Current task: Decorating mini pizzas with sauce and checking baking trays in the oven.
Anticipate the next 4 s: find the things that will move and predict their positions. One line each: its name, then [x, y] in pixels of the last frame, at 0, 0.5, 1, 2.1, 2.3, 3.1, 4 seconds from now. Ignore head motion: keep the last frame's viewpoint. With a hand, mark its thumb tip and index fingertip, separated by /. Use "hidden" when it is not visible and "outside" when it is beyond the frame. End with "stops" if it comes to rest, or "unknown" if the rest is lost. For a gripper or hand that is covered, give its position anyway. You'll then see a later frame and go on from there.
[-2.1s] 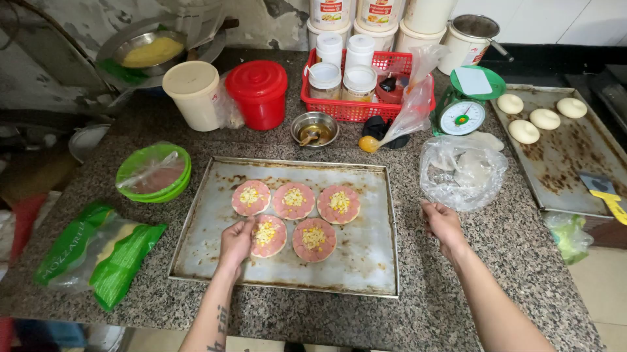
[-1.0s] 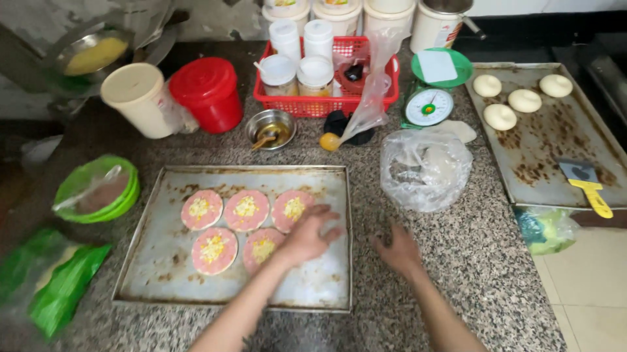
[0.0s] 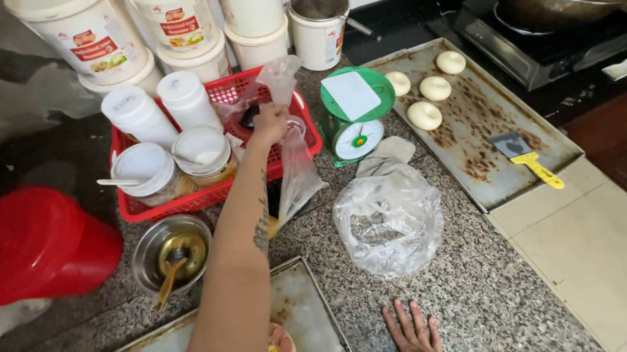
piping bag of red sauce: [279, 93] [229, 55] outside outside outside hidden hidden
left hand: [287, 108]/[284, 109] [215, 62]/[232, 62] outside outside outside outside outside
right hand: [400, 326]/[387, 304] [384, 322]/[381, 307] outside/[423, 304] outside unknown

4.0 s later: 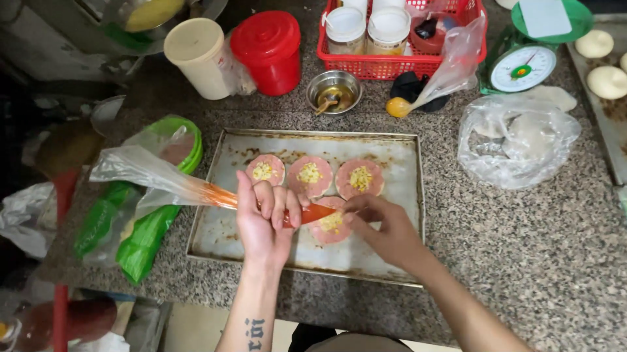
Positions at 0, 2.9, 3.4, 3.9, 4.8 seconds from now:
piping bag of red sauce: [208, 193] [178, 150] [166, 156] [169, 150] [244, 126]
left hand: [235, 174]/[263, 214] [223, 147]/[235, 170] [217, 152]/[228, 174] [208, 144]/[226, 165] [291, 132]/[299, 155]

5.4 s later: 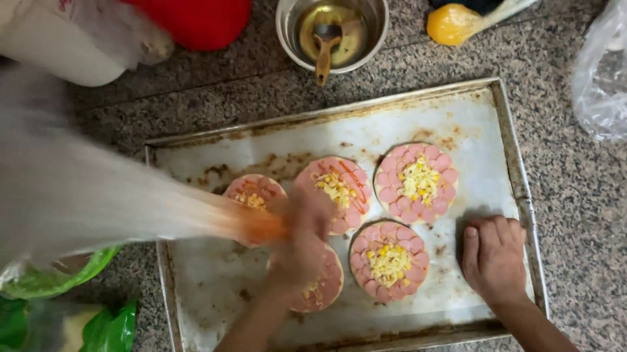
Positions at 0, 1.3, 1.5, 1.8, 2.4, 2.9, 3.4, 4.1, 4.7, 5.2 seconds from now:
piping bag of red sauce: [186, 210] [148, 240] [149, 242] [183, 232] [339, 141] [338, 163] [308, 166] [272, 177] [260, 191] [281, 257]
left hand: [289, 188]/[309, 223] [256, 210]/[283, 244] [254, 207]/[277, 243] [282, 192]/[326, 226] [454, 135]/[463, 152] [434, 162]/[430, 200] [425, 166]/[421, 200] [415, 187]/[404, 211] [375, 182]/[381, 218] [358, 238]/[396, 275]
right hand: [470, 229]/[472, 226] [469, 223]/[476, 200] stops

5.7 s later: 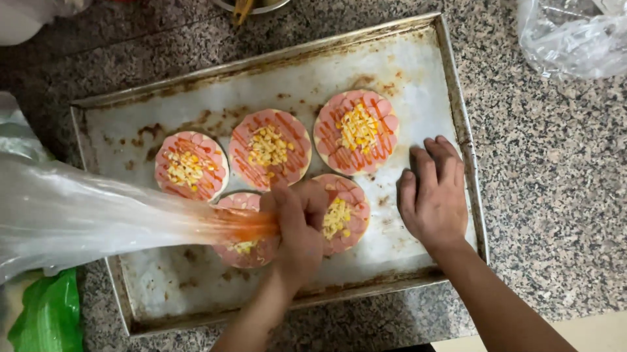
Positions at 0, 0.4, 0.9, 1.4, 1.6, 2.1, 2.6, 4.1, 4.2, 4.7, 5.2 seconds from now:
piping bag of red sauce: [176, 221] [197, 261] [170, 263] [140, 269] [145, 270] [172, 275] [147, 284] [55, 300] [55, 307] [50, 297] [46, 275]
left hand: [305, 196]/[330, 228] [292, 227]/[315, 259] [284, 228]/[304, 259] [268, 229]/[295, 258] [275, 231]/[296, 265] [279, 237]/[294, 262] [253, 240]/[278, 264] [165, 246]/[203, 262] [146, 249]/[192, 257] [115, 263]/[182, 253] [126, 262]/[190, 258]

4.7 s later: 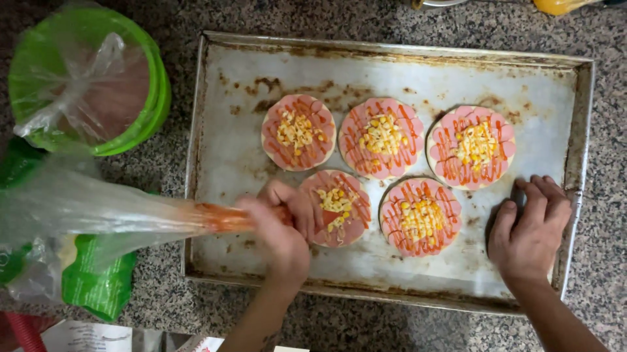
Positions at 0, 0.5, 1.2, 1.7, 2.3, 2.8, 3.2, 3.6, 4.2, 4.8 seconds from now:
piping bag of red sauce: [176, 217] [188, 194] [222, 175] [193, 176] [345, 136] [429, 87] [395, 118] [184, 114] [193, 196] [196, 195]
left hand: [246, 203]/[295, 213] [267, 205]/[306, 220] [309, 199]/[312, 203] [283, 192]/[305, 207] [409, 225]/[392, 249] [410, 162]/[423, 195] [386, 205]/[399, 228] [339, 197]/[349, 193] [301, 184]/[317, 221] [306, 185]/[319, 212]
right hand: [513, 204]/[521, 191] [511, 203]/[522, 187] [511, 203]/[520, 189] [512, 202]/[521, 189] [501, 188]/[490, 156] [415, 41]/[378, 110] outside/[358, 71] [152, 189]/[258, 212] [519, 215]/[500, 215] [485, 223]/[469, 224]

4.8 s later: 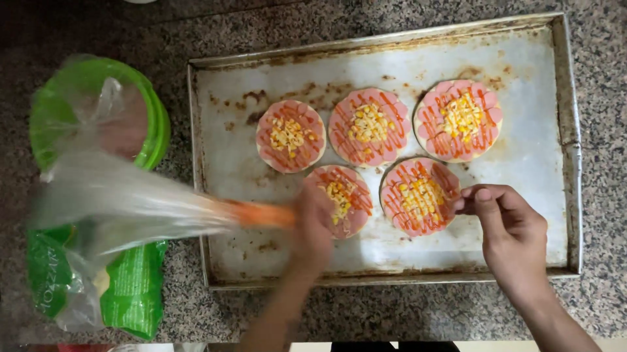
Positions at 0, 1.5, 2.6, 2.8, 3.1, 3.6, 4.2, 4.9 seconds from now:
piping bag of red sauce: [201, 211] [161, 225] outside outside outside outside hidden outside
left hand: [301, 185]/[318, 209] [280, 205]/[291, 230] outside unknown
right hand: [481, 193]/[467, 196] [445, 198]/[434, 200] [485, 314]/[461, 272] outside/[621, 298] outside outside outside outside

